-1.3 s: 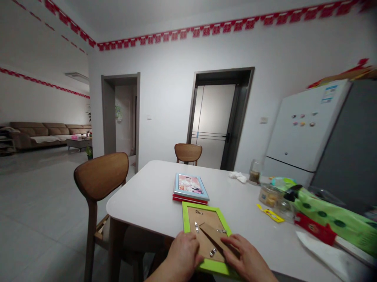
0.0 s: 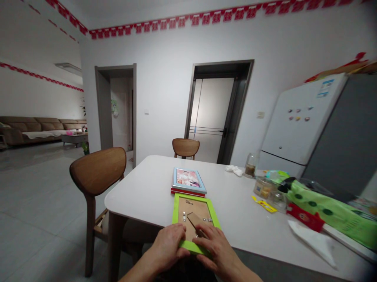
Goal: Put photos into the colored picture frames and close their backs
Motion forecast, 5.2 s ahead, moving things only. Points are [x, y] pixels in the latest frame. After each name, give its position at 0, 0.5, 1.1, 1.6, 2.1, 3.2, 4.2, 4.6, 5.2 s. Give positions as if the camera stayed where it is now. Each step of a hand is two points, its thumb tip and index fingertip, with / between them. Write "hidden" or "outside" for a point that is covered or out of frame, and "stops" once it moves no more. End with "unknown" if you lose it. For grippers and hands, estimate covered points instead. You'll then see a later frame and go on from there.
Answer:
green picture frame: [195, 222] [198, 225] [197, 223] [195, 224] [194, 224] [197, 228] [244, 216] [246, 216] [245, 219]
left hand: [189, 253]/[188, 236] [189, 255]/[186, 239] [190, 254]/[187, 239] [187, 257]/[187, 242] [186, 257]/[185, 244] [201, 270]/[201, 245] [231, 234]/[229, 213] [236, 235]/[234, 223] [191, 200]/[186, 194]
right hand: [199, 259]/[191, 242] [212, 224]/[207, 221] [212, 223]/[208, 227] [184, 221]/[181, 222] [182, 224]/[182, 228] [200, 198]/[200, 205] [267, 219]/[261, 215] [265, 219]/[262, 217] [202, 196]/[201, 187]

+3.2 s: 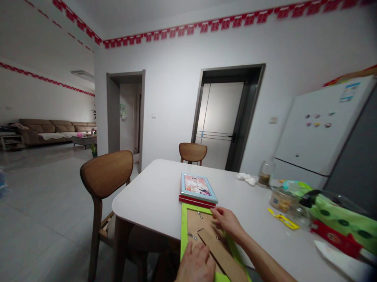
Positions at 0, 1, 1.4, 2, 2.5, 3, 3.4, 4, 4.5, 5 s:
green picture frame: [209, 243] [263, 233] [264, 233] [263, 237] stops
light blue picture frame: [198, 187] [198, 187] [198, 187] [197, 186] [198, 198] [203, 224] [202, 236] [206, 240] [205, 240] [204, 238]
pink photo of person in white: [198, 186] [198, 186] [198, 186] [197, 185] [198, 197] hidden hidden hidden hidden hidden
brown backing board with stand: hidden hidden hidden hidden hidden [205, 223] [202, 235] [206, 238] [203, 237] [203, 237]
left hand: outside/[214, 262] [249, 253]/[246, 228] [254, 254]/[251, 240] [201, 210]/[195, 203] [189, 200]/[189, 198] [218, 256]/[224, 234] [225, 272]/[230, 261] [202, 265]/[198, 236] [187, 247]/[186, 224] [186, 243]/[185, 225]
right hand: [211, 208]/[211, 216] [290, 238]/[282, 233] [287, 238]/[282, 234] [213, 206]/[212, 196] [200, 217]/[196, 209] [231, 221]/[220, 210] [223, 239]/[221, 224] [224, 240]/[219, 234] [214, 229]/[211, 228] [186, 228]/[185, 232]

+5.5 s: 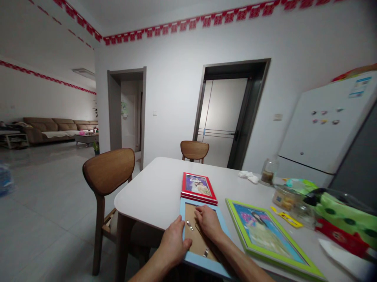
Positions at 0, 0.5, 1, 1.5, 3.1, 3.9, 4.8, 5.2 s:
light blue picture frame: [204, 233] [205, 234] [207, 234] [208, 237] [215, 224] [218, 235] [216, 239] [216, 239]
pink photo of person in white: hidden hidden hidden hidden [207, 214] [182, 217] [186, 222] [186, 208]
brown backing board with stand: [202, 233] [202, 233] [204, 231] [206, 230] [164, 216] stops
left hand: [189, 242]/[185, 222] [190, 242]/[188, 223] [189, 241]/[187, 223] [192, 236]/[188, 221] [232, 249]/[225, 221] [171, 222]/[171, 210] [179, 244]/[187, 228] [180, 219]/[186, 210]
right hand: [196, 211]/[194, 213] [199, 212]/[196, 207] [206, 250]/[201, 247] [212, 234]/[205, 221] [228, 218]/[230, 203] [239, 239]/[238, 230] [227, 239]/[222, 231] [212, 233]/[208, 226]

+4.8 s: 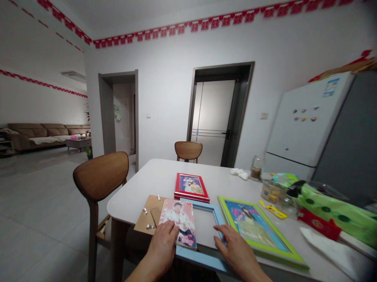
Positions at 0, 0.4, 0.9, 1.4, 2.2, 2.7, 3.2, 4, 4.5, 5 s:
pink photo of person in white: [178, 222] [178, 208] [202, 219] [205, 228] [203, 230] [203, 232] [203, 234] [203, 231] stops
left hand: [172, 245]/[180, 228] [172, 220]/[178, 210] [188, 223]/[181, 211] [198, 270]/[194, 240] [200, 274]/[198, 255] [198, 273]/[197, 251] [196, 275]/[196, 254] [196, 272]/[197, 253] [195, 268]/[199, 255] [140, 238]/[144, 220]
right hand: [217, 236]/[214, 229] [203, 230]/[199, 225] [214, 216]/[206, 211] [218, 221]/[213, 213] [213, 223]/[215, 224] [212, 221]/[213, 227] [213, 226]/[211, 221] [209, 228]/[210, 231] [208, 236]/[208, 232] [166, 234]/[166, 223]

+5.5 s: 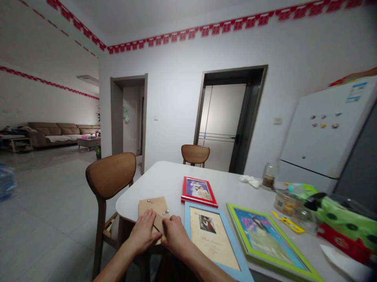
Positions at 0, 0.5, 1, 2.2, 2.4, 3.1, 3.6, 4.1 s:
light blue picture frame: [211, 237] [211, 237] [210, 236] [209, 236] [208, 236] [206, 235] stops
brown backing board with stand: [155, 219] [188, 222] [210, 233] [206, 231] stops
left hand: [158, 234]/[156, 215] [186, 244]/[185, 218] [210, 279]/[209, 255] [202, 271]/[199, 256] [203, 272]/[200, 253] [200, 273]/[199, 254] [200, 275]/[197, 257] [199, 274]/[196, 257]
right hand: [164, 237]/[163, 226] [200, 232]/[194, 224] [223, 249]/[216, 245] [219, 229]/[218, 235] [220, 231]/[216, 237] [193, 233]/[190, 236] [190, 226]/[190, 232] [191, 223]/[191, 229]

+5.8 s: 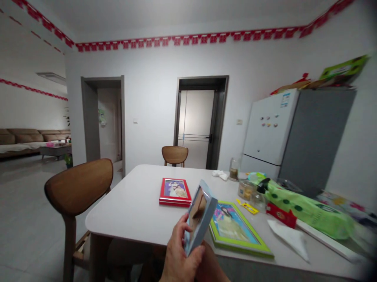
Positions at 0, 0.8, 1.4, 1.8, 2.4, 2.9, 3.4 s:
light blue picture frame: [199, 217] [233, 220] [229, 222] stops
pink photo of person in white: [197, 215] [233, 219] [229, 221] stops
red frame with purple photo: [175, 190] [175, 190] [175, 189] [173, 204] [187, 207] [178, 234] [180, 237]
left hand: [201, 246]/[195, 229] [221, 239]/[216, 222] [171, 213]/[166, 209] [163, 206]/[164, 206] [180, 233]/[183, 214] [195, 262]/[197, 257] unknown
right hand: [190, 230]/[184, 230] [248, 217]/[246, 214] [175, 203]/[172, 193] [171, 219]/[167, 213] [201, 202]/[201, 194] [194, 233]/[192, 223] [194, 231]/[191, 233]

